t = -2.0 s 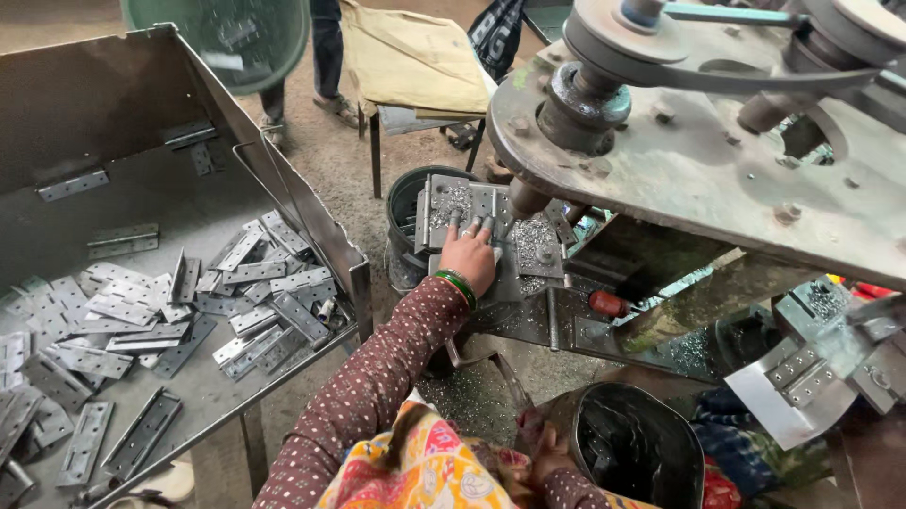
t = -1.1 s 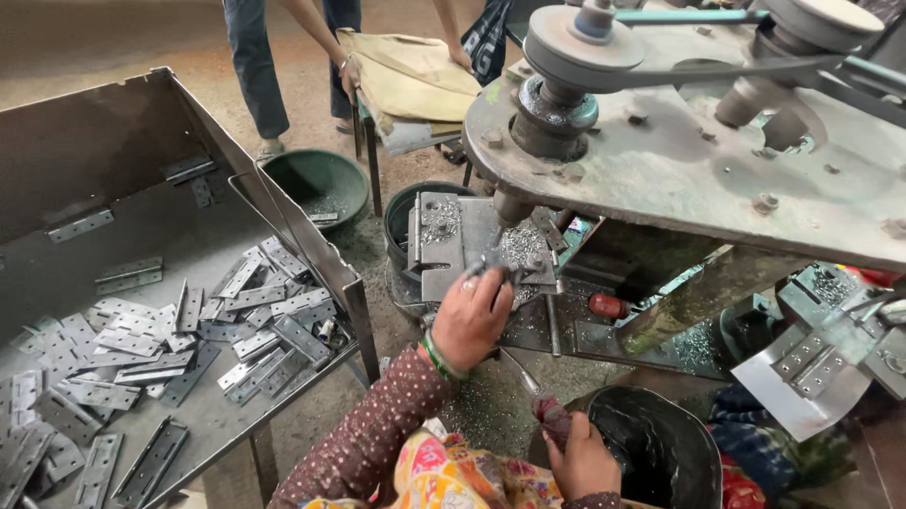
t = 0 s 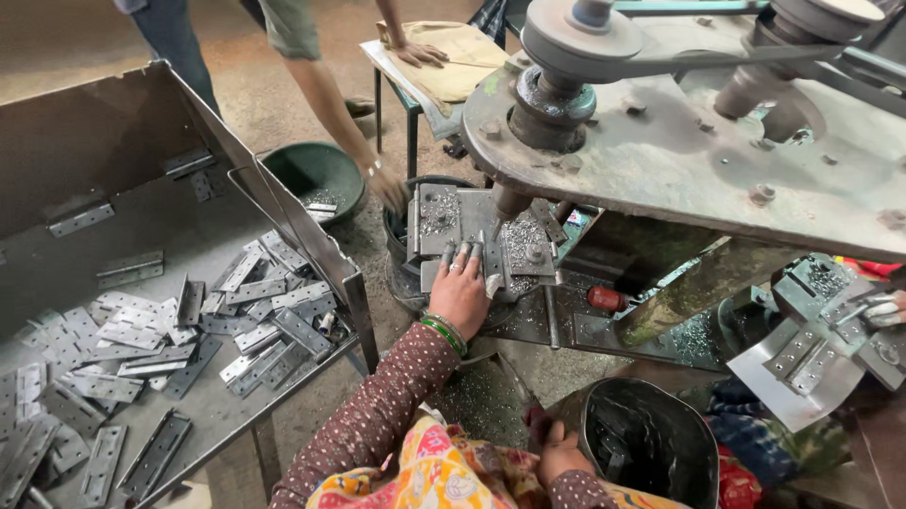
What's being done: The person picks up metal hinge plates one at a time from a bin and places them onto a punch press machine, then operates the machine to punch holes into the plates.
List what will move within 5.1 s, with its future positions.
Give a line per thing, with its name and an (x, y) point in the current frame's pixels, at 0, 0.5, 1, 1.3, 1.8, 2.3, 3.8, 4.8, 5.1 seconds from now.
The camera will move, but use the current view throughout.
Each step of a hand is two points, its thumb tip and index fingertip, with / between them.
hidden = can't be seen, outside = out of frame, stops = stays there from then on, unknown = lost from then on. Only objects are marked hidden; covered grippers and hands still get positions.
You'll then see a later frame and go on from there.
steel hinge plate: (484, 256) (482, 244) (480, 231) (472, 231) (470, 229) (485, 258) stops
machine lever with cloth-wrapped handle: (525, 397) (522, 400) (520, 394) (524, 382) (524, 387) (527, 378) (537, 382) stops
left hand: (484, 298)/(475, 276) (484, 274)/(475, 273) (477, 270)/(472, 268) (478, 266)/(470, 263) (483, 266)/(473, 262) (533, 468)/(553, 443) (525, 477)/(537, 461) stops
right hand: (548, 431)/(568, 426) (527, 458)/(559, 423) (532, 461)/(560, 421) (543, 462)/(571, 418) (540, 452)/(568, 419) (584, 417)/(574, 408) (604, 412)/(580, 406) stops

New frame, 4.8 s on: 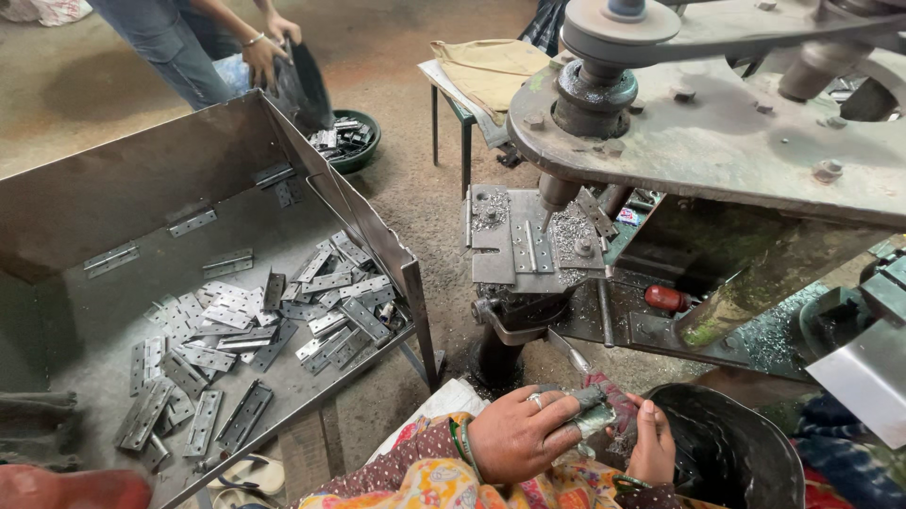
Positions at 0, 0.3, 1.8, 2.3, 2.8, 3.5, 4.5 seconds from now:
steel hinge plate: (243, 416) (243, 416) (243, 416) (243, 416) (236, 382) (517, 271) (528, 266)
machine lever with cloth-wrapped handle: (580, 365) (580, 365) (585, 370) (564, 381) (564, 381) (576, 369) (574, 372)
left hand: (562, 448)/(574, 435) (562, 447)/(573, 434) (519, 313)/(510, 278) (291, 400)/(283, 379) (223, 395)/(221, 385) (507, 305)/(507, 281) (526, 297)/(521, 292)
right hand: (650, 403)/(630, 397) (650, 403)/(629, 396) (657, 420)/(638, 411) unknown

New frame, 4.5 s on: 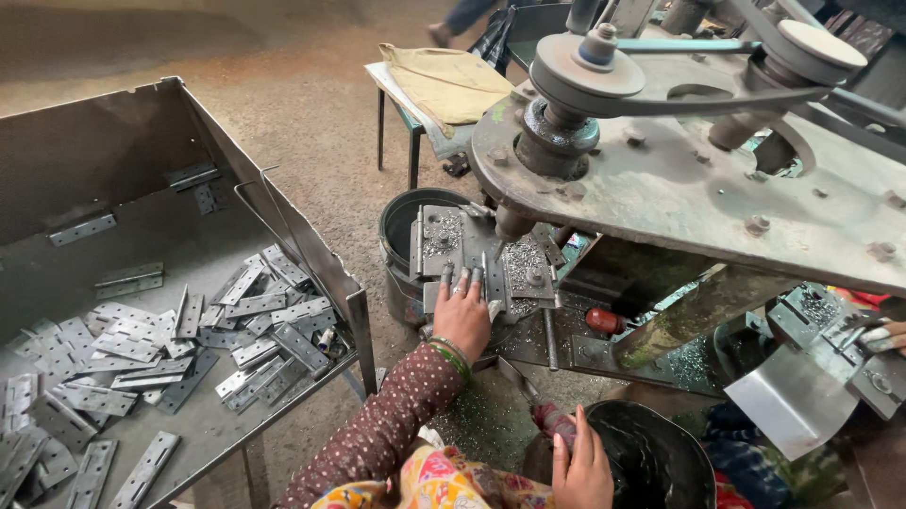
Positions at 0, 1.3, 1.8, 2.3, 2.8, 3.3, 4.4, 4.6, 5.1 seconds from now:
steel hinge plate: (484, 279) (484, 275) (482, 270) (482, 252) (481, 241) (480, 237) (461, 284) (489, 289) (484, 274)
machine lever with cloth-wrapped handle: (532, 394) (533, 398) (528, 399) (530, 393) (529, 392) (530, 398) (533, 397) (532, 395) (525, 411)
left hand: (482, 311)/(477, 305) (482, 310)/(476, 298) (484, 302)/(476, 294) (480, 294)/(476, 289) (482, 280)/(477, 279) (480, 284)/(476, 284) (470, 320)/(459, 282) (489, 323)/(482, 303) (483, 307)/(478, 289)
right hand: (558, 436)/(581, 407) (552, 460)/(574, 444) (539, 466)/(571, 440) (543, 471)/(579, 425) (541, 463)/(573, 427) (546, 465)/(571, 432) (550, 450)/(571, 421) (551, 451)/(572, 422) (525, 477)/(563, 443)

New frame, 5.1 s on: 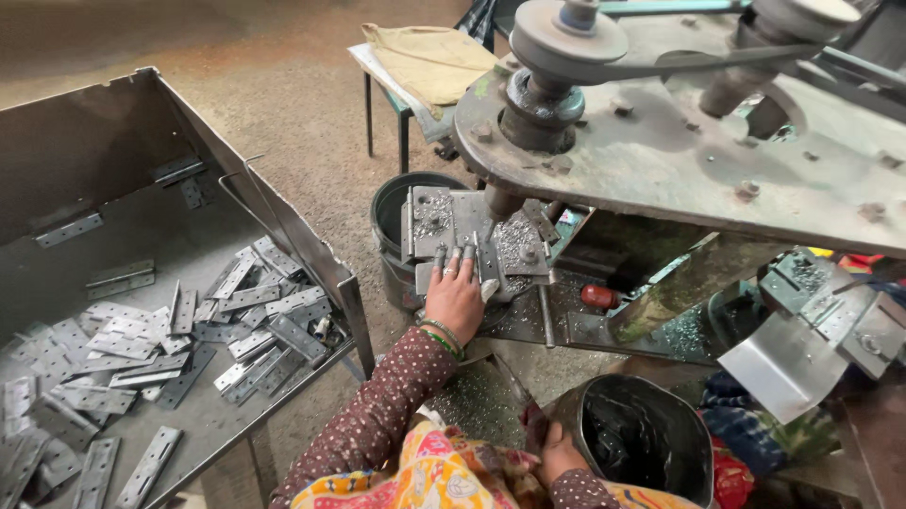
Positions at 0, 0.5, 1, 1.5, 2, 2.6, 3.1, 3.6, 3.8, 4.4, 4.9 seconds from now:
steel hinge plate: (477, 260) (478, 242) (478, 237) (471, 220) (415, 217) hidden hidden hidden hidden hidden hidden
steel hinge plate: (149, 467) (149, 467) (149, 467) (149, 467) (149, 467) (141, 470) (208, 368) (419, 261) (376, 283) (276, 331) (266, 341)
machine lever with cloth-wrapped handle: (521, 394) (523, 392) (522, 397) (521, 393) (544, 381) (534, 389) (537, 382) (536, 381) (540, 381) (540, 387) (544, 389)
left hand: (476, 293)/(471, 275) (475, 280)/(470, 271) (474, 278)/(469, 273) (478, 266)/(469, 267) (450, 266)/(449, 241) (160, 470)/(135, 448) (238, 391)/(243, 369) (416, 289)/(428, 264) (387, 319)/(388, 290) (285, 348)/(300, 329) (285, 363)/(287, 341)
right hand: (523, 459)/(560, 425) (528, 462)/(557, 416) (530, 468)/(561, 418) (529, 464)/(558, 417) (562, 435)/(581, 407) (534, 427)/(547, 412) (554, 435)/(580, 410) (555, 438)/(579, 411) (559, 437)/(582, 410) (559, 439)/(581, 418) (562, 445)/(588, 419)

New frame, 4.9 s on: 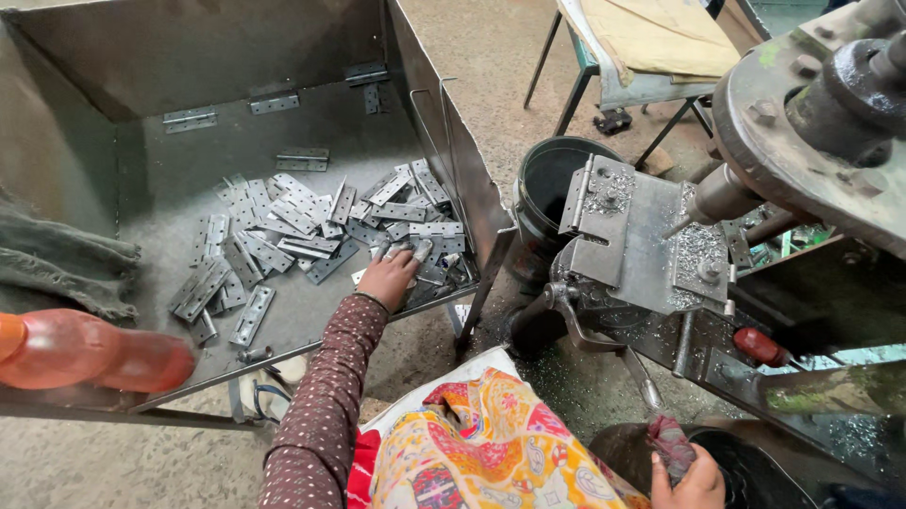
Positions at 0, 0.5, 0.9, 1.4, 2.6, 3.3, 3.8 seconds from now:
steel hinge plate: (403, 257) (375, 284) (374, 281) (375, 267) (449, 240) (664, 286) (662, 257)
machine lever with cloth-wrapped handle: (650, 392) (644, 394) (642, 389) (646, 387) (651, 383) (654, 387) (629, 397)
left hand: (408, 283)/(414, 264) (379, 300)/(379, 284) (376, 298)/(378, 276) (377, 299)/(384, 266) (430, 267)/(440, 244) (625, 312)/(622, 289) (630, 287)/(623, 274)
right hand: (653, 452)/(693, 439) (648, 455)/(686, 439) (648, 455)/(687, 439) (653, 455)/(692, 438) (655, 443)/(695, 430) (661, 436)/(693, 424) (647, 452)/(669, 436)

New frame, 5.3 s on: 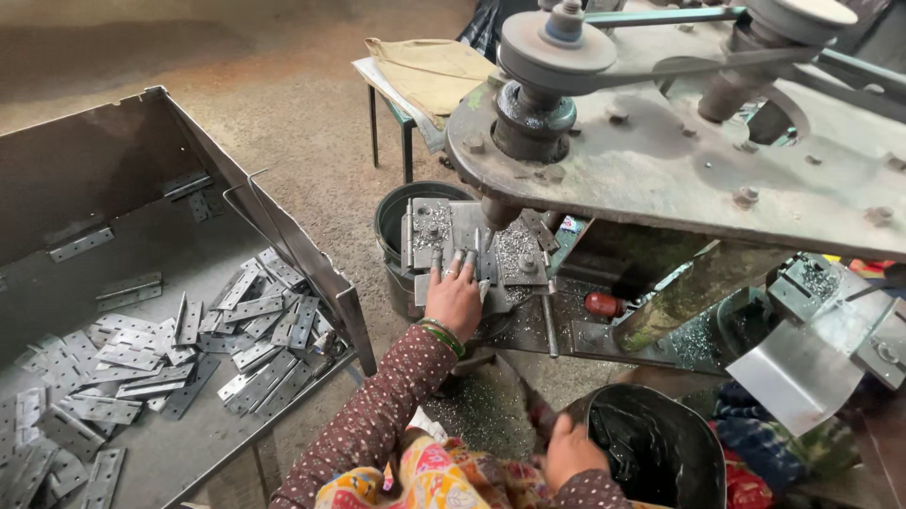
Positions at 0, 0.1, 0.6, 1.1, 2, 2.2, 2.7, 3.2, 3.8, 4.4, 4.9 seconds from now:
steel hinge plate: (477, 257) (479, 252) (475, 243) (475, 231) (468, 261) (463, 272) (478, 271) (477, 271) (475, 255) (469, 239) (469, 226)
left hand: (473, 293)/(469, 283) (474, 293)/(471, 282) (470, 276)/(468, 272) (475, 262)/(472, 264) (481, 283)/(479, 277) (462, 292)/(467, 268) (481, 303)/(478, 281) (477, 302)/(472, 284) (472, 293)/(471, 281) (469, 285)/(469, 282) (471, 276)/(469, 269)
right hand: (540, 457)/(567, 424) (530, 470)/(561, 426) (528, 479)/(561, 424) (525, 477)/(558, 427) (548, 444)/(570, 413) (549, 446)/(569, 413) (549, 445)/(569, 414) (536, 467)/(561, 425) (531, 478)/(564, 424) (539, 457)/(571, 415) (535, 454)/(568, 414)

